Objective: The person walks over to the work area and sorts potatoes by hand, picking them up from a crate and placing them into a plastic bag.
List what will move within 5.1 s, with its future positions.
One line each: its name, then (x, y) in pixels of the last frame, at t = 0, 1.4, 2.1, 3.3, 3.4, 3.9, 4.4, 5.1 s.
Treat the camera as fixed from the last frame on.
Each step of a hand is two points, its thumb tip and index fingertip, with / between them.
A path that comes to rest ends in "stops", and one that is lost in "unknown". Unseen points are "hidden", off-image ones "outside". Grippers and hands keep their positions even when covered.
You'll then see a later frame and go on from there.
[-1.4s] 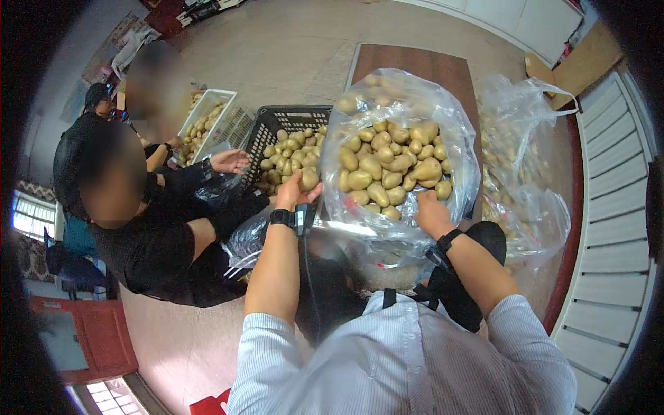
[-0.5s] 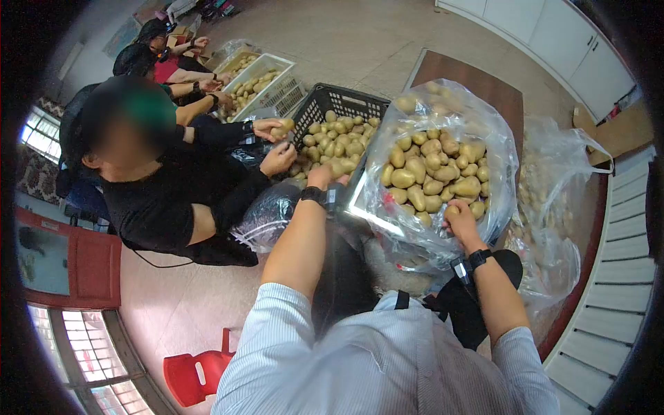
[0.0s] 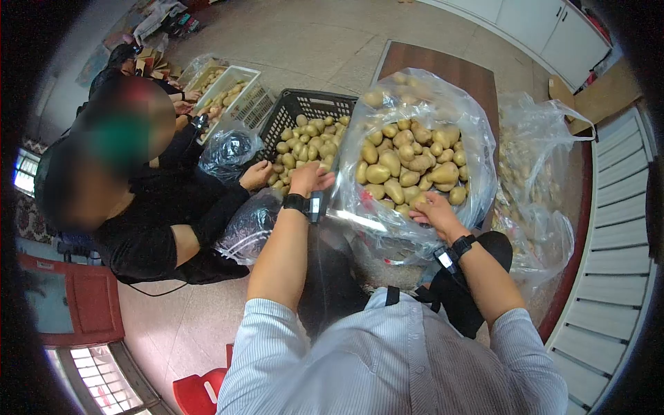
small yellow potato: (419, 201) (336, 170) (316, 175) hidden hidden hidden hidden hidden
rounded yellow potato: (403, 210) (403, 210) (404, 211) (420, 199) (417, 197) (401, 198) (373, 180) (316, 169)
left hand: (316, 163)/(319, 165) (335, 160)/(338, 161) (311, 167)/(316, 169) (329, 161)/(330, 160) (339, 161)/(338, 159) (386, 179)/(384, 178) (375, 167)/(376, 170) (312, 162)/(316, 162)
right hand: (417, 203)/(417, 197) (409, 218)/(404, 206) (410, 221)/(409, 213) (427, 194)/(420, 190) (426, 191)/(417, 189) (409, 185)/(395, 199) (401, 201)/(400, 206) (406, 224)/(402, 211)

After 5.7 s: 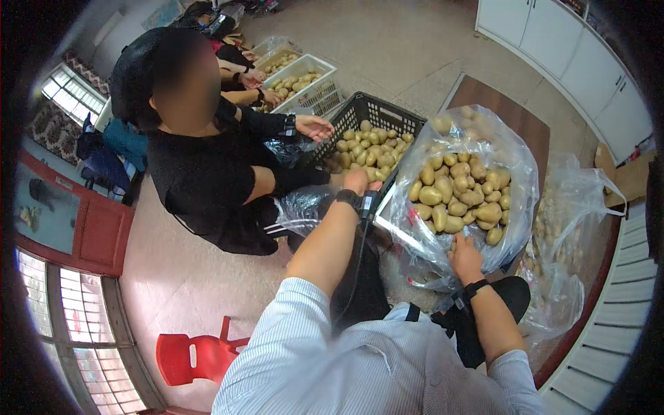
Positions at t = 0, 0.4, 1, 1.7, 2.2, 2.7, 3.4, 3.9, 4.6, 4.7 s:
yellow oval potato: (455, 245) (458, 244) (467, 230) (430, 207) (419, 191) (397, 179) (372, 174) hidden hidden hidden
large yellow potato: (453, 223) (453, 223) (453, 223) (453, 223) (453, 223) (453, 223) (450, 233) (449, 239) (459, 228) (460, 222)
left hand: (365, 172)/(371, 173) (366, 174)/(372, 174) (389, 172)/(388, 173) (433, 195)/(433, 201) (419, 179)/(420, 183) (393, 169)/(396, 171) (370, 170)/(372, 172) (365, 178)/(358, 177) (388, 171)/(389, 174) (394, 173)/(396, 175)
right hand: (452, 254)/(458, 240) (456, 246)/(464, 238) (463, 234)/(464, 225) (434, 206)/(429, 205) (453, 215)/(454, 208) (458, 231)/(459, 218) (452, 245)/(457, 234) (453, 253)/(459, 239) (456, 235)/(460, 228) (460, 231)/(461, 222)

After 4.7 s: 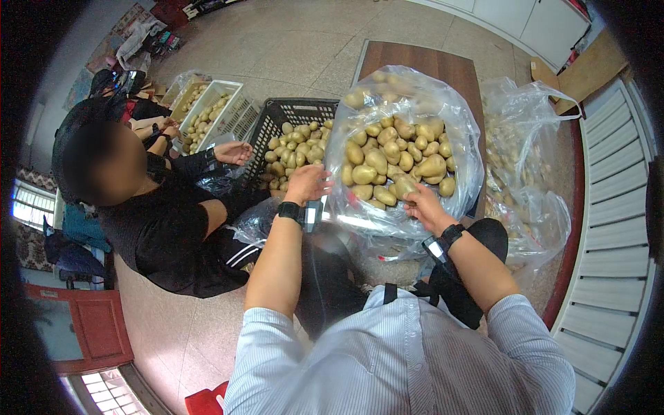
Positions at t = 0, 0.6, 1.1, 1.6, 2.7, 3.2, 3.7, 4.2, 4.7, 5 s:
large yellow potato: (405, 187) (369, 192) (353, 177) (323, 170) (300, 180) hidden hidden hidden hidden hidden
long yellow potato: (384, 195) (384, 195) (384, 195) (378, 202) (397, 209) (402, 189) (364, 195) (347, 177) (310, 172) (307, 175)
left hand: (319, 166)/(323, 167) (366, 175)/(369, 180) (347, 165)/(349, 166) (313, 161)/(319, 158) (297, 178)/(296, 172) (316, 164)/(319, 164) (356, 174)/(359, 178) (340, 168)/(343, 170) (309, 174)/(311, 169) (302, 175)/(304, 173)
right hand: (405, 197)/(405, 187) (377, 186)/(371, 193) (394, 186)/(391, 181) (389, 205)/(379, 194) (399, 216)/(394, 204) (405, 180)/(399, 188) (370, 186)/(365, 190) (383, 191)/(383, 184) (401, 203)/(398, 182) (406, 207)/(398, 189)

